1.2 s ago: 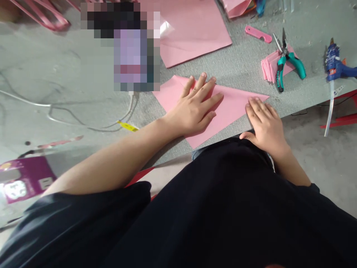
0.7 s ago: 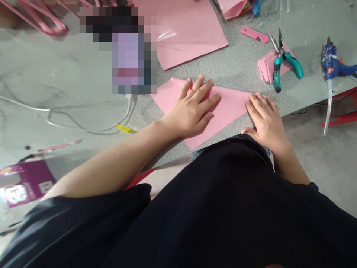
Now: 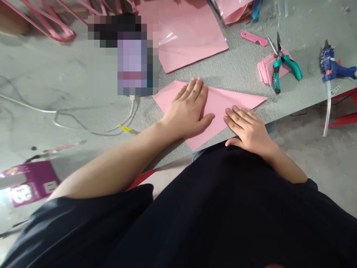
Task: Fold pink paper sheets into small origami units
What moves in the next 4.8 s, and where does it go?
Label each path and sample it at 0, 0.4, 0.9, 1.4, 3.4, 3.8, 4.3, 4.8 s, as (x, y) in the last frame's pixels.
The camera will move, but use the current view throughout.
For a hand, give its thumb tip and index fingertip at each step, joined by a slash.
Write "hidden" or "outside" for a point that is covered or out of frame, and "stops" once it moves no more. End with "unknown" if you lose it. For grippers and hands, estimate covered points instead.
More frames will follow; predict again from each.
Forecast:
folded pink paper sheet: (213, 110) (207, 109) (204, 110) (206, 109) hidden (219, 97) (218, 92) (210, 97)
left hand: (212, 115)/(206, 85) (214, 112)/(190, 76) (218, 111)/(192, 78) (215, 115)/(193, 74) unknown
right hand: (221, 144)/(220, 118) (215, 143)/(218, 114) (195, 120)/(205, 86) (217, 120)/(231, 87) (222, 85)/(229, 65) (233, 78)/(243, 44) (225, 55)/(219, 62) (224, 89)/(227, 103)

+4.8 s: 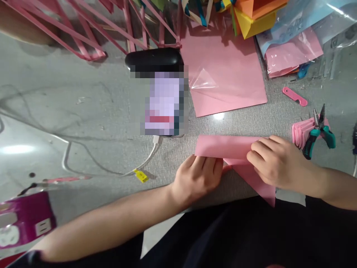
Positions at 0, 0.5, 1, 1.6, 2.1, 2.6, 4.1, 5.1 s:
folded pink paper sheet: (239, 153) (235, 145) (239, 151) (238, 153) (242, 141) (241, 140) stops
left hand: (231, 164)/(215, 165) (235, 189)/(240, 186) (224, 160)/(229, 155) (225, 166)/(228, 163) (222, 163)/(225, 159) (223, 168)/(225, 163) (222, 161)/(221, 146) (224, 161)/(220, 145)
right hand: (257, 153)/(255, 163) (244, 146)/(245, 153) (236, 154)/(232, 155) (231, 164)/(222, 152) (234, 154)/(223, 147) (234, 157)/(219, 146) (226, 166)/(218, 136) (226, 169)/(218, 136)

